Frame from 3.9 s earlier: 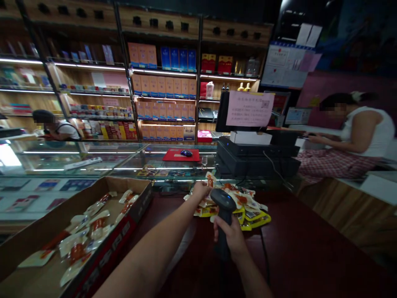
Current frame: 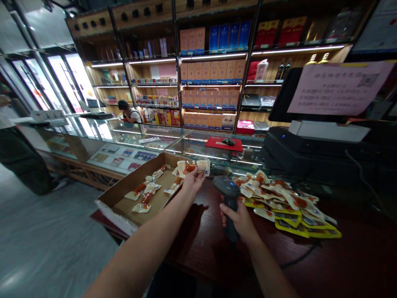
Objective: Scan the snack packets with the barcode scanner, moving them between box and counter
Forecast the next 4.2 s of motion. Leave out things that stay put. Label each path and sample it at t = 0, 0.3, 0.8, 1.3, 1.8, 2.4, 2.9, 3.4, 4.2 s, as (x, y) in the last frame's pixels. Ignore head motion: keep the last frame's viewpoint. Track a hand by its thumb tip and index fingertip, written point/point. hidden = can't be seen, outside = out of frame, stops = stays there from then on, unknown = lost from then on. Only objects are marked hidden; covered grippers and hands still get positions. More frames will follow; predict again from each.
black barcode scanner: (228, 196) (227, 196) (239, 197) (283, 204) (280, 205) (224, 192) (211, 192) (214, 193) (224, 195)
white and orange snack packet: (193, 168) (192, 168) (213, 168) (260, 174) (260, 176) hidden hidden hidden hidden
white and orange snack packet: (174, 185) (174, 185) (174, 185) (174, 185) (174, 185) (174, 185) (177, 173) (180, 159) (190, 166)
left hand: (197, 168)/(196, 165) (197, 169)/(197, 166) (218, 170)/(218, 169) (269, 179)/(264, 172) (262, 175)/(259, 172) (185, 165)/(183, 164) unknown
right hand: (220, 203)/(223, 199) (219, 204)/(221, 202) (230, 203)/(234, 202) (273, 206)/(270, 205) (271, 207)/(268, 206) (216, 198)/(221, 200) (203, 201)/(210, 199) (206, 201)/(213, 200) (216, 201)/(218, 198)

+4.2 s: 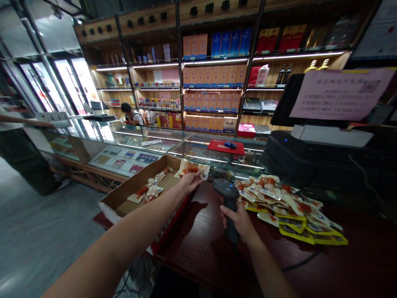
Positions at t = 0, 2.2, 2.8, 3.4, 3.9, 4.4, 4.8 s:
black barcode scanner: (228, 199) (317, 219) (271, 207) (236, 195) (231, 196) (232, 199) (238, 198)
white and orange snack packet: (193, 169) (277, 180) hidden hidden hidden hidden hidden
white and orange snack packet: (183, 174) (183, 174) (183, 177) (183, 180) (183, 173) (193, 162) (209, 177)
left hand: (200, 172)/(201, 168) (281, 185)/(279, 181) (223, 166)/(220, 166) (186, 177)/(181, 171) (184, 169)/(180, 167) (185, 167)/(188, 165) (208, 186)/(206, 178)
right hand: (220, 205)/(222, 202) (305, 221)/(301, 222) (261, 213)/(263, 218) (227, 202)/(232, 204) (222, 203)/(228, 204) (224, 205)/(230, 207) (229, 203)/(231, 200)

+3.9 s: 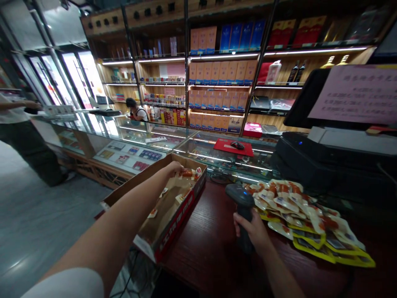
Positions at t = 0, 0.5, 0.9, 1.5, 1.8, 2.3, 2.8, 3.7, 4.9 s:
black barcode scanner: (242, 204) (245, 208) (251, 207) (246, 209) (241, 212) (249, 212) (255, 214) (251, 219) (260, 219)
white and orange snack packet: (188, 174) (205, 167) (220, 181) (216, 191) (215, 189) (219, 197) (229, 200) (219, 200) (242, 199)
left hand: (189, 170)/(185, 167) (192, 170)/(195, 167) (215, 189)/(213, 181) (206, 189)/(209, 188) (203, 188)/(207, 186) (208, 188)/(211, 190) (229, 196)/(226, 196) (223, 203)/(218, 197) (236, 193)/(232, 188)
right hand: (233, 212)/(238, 213) (236, 215)/(242, 217) (242, 213)/(241, 208) (237, 216)/(239, 210) (233, 218)/(236, 214) (241, 217)/(243, 214) (247, 218)/(248, 213) (243, 227)/(244, 221) (252, 226)/(252, 220)

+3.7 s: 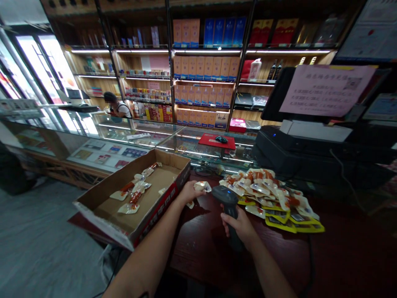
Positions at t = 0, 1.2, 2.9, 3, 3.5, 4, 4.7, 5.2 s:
black barcode scanner: (228, 204) (235, 204) (220, 195) (219, 194) (220, 191) (222, 197) (227, 203) (223, 205)
white and orange snack packet: (198, 190) (213, 186) hidden hidden hidden hidden hidden hidden
white and orange snack packet: (149, 171) (149, 171) (151, 167) (150, 167) (156, 156) (162, 144) (195, 181) (193, 185)
left hand: (205, 194)/(201, 189) (217, 183)/(214, 179) (158, 167)/(156, 165) (155, 169)/(152, 169) unknown
right hand: (220, 212)/(222, 207) (228, 210)/(229, 206) (212, 204)/(218, 205) (211, 203)/(217, 204) (211, 199)/(218, 201) (214, 205)/(219, 206) (218, 210)/(222, 205) (216, 211)/(219, 208)

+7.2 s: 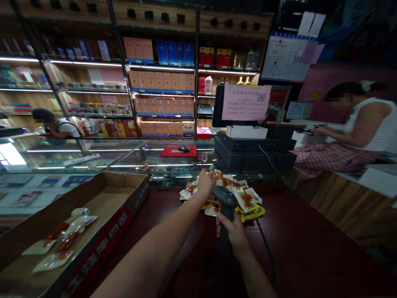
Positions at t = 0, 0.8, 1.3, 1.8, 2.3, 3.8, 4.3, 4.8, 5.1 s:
black barcode scanner: (226, 206) (166, 211) (165, 211) (173, 209) (181, 215) (199, 210) (242, 209) (244, 211) (215, 211)
white and orange snack packet: (66, 244) (63, 244) (106, 209) (143, 179) (155, 195) (181, 183) (225, 178) (220, 179) hidden
left hand: (215, 176)/(215, 174) (92, 197)/(80, 201) unknown
right hand: (216, 211)/(219, 212) (154, 221)/(165, 220) (154, 221)/(165, 219) (162, 220)/(172, 217) (170, 225)/(177, 220) (190, 216)/(196, 217) (232, 213)/(233, 213) (233, 215)/(235, 212) (204, 217)/(209, 217)

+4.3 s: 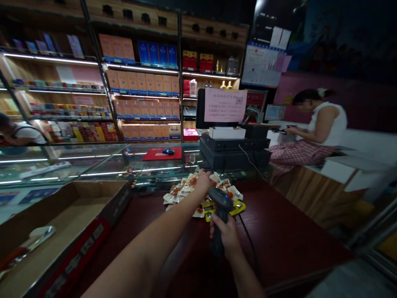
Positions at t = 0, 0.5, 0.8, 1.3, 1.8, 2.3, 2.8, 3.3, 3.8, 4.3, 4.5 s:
black barcode scanner: (221, 207) (223, 209) (195, 211) (156, 218) (150, 218) (160, 213) (163, 220) (159, 227) (162, 224) (183, 209) (187, 208)
white and orange snack packet: (19, 252) (19, 252) (19, 252) (36, 241) (51, 232) (132, 200) (135, 213) (134, 213) (133, 214) (167, 188) (176, 186)
left hand: (213, 181)/(211, 173) (210, 180)/(208, 181) (162, 175)/(160, 176) unknown
right hand: (211, 212)/(214, 211) (212, 213)/(215, 211) (184, 219)/(190, 219) (145, 230)/(156, 229) (138, 231)/(150, 227) (148, 224)/(158, 222) (151, 231)/(160, 224) (149, 238)/(157, 233) (152, 235)/(160, 230) (173, 218)/(179, 214) (178, 217)/(183, 212)

